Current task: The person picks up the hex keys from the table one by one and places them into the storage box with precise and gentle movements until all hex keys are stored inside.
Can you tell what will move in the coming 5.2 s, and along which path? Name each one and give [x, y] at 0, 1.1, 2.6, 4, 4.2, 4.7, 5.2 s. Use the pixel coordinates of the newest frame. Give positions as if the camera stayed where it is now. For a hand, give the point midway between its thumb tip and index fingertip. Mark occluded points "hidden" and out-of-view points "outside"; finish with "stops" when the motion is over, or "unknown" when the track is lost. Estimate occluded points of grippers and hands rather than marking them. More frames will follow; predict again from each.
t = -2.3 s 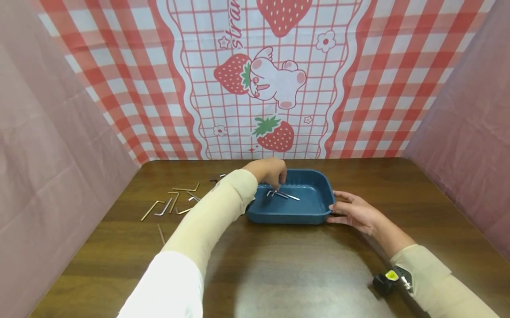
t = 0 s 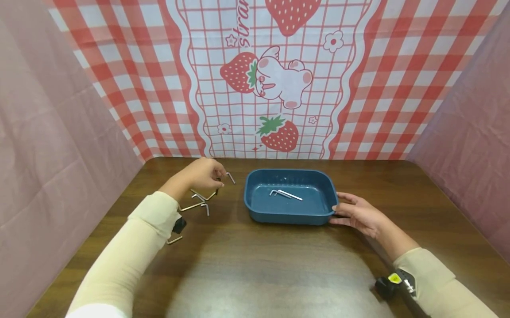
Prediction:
gold hex key: [190, 208] [197, 204] [200, 194] [252, 179] [262, 181] [278, 190] [284, 188]
left hand: [229, 182] [198, 206] [202, 195] [251, 181] [261, 184] [275, 188] [284, 190]

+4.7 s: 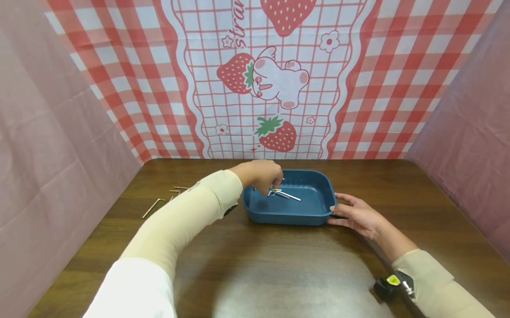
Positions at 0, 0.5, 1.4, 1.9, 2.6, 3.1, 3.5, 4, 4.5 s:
gold hex key: [276, 190] [282, 188] [272, 202] [271, 208] stops
left hand: [273, 188] [281, 190] [274, 196] [274, 192] [278, 191] [273, 186] [268, 189] [253, 186] [220, 196]

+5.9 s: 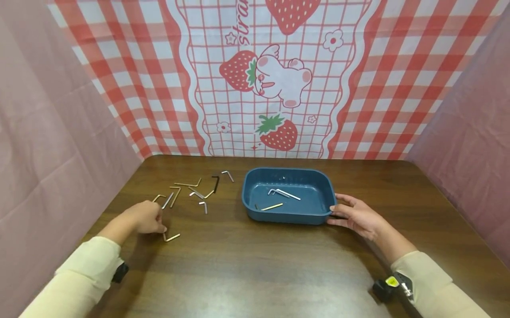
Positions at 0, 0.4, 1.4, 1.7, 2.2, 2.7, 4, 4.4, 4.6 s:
large bronze hex key: [165, 237] [162, 234] [171, 218] [177, 211] [188, 196] [205, 187] [271, 182] [282, 181] [288, 180]
left hand: [167, 228] [169, 227] [179, 217] [183, 209] [196, 195] [215, 185] [278, 181] [286, 181] [291, 180]

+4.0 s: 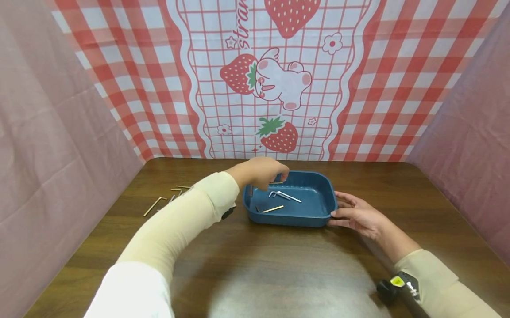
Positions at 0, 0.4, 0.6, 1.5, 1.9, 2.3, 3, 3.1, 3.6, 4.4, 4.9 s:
large bronze hex key: [272, 184] [283, 183] [288, 182] [298, 188] [301, 198] stops
left hand: [278, 183] [287, 183] [291, 181] [304, 186] [305, 186] [306, 184] [300, 185] [300, 184] [293, 181] [265, 184] [239, 191]

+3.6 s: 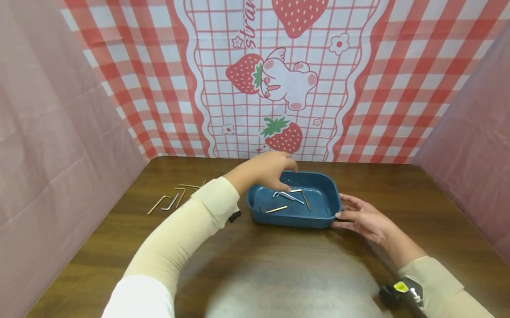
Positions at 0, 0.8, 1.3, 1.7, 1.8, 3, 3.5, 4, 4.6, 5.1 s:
small silver hex key: [211, 208] [211, 208] [211, 208] [211, 208] [211, 208] [211, 210] [216, 210] [220, 211] [220, 205] [226, 194]
left hand: [298, 182] [270, 184] [243, 190] [232, 193] [229, 193] [216, 206] [221, 209] [223, 209] [223, 203] [232, 192]

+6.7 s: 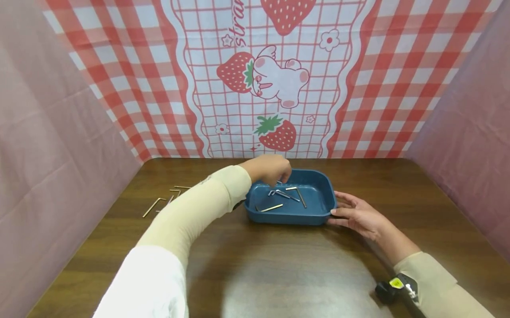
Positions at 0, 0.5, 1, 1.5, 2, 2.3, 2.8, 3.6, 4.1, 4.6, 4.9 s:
left hand: [281, 182] [286, 181] [287, 181] [286, 182] [286, 180] [287, 180] [277, 170] [246, 174] [221, 182] [214, 191] [213, 195]

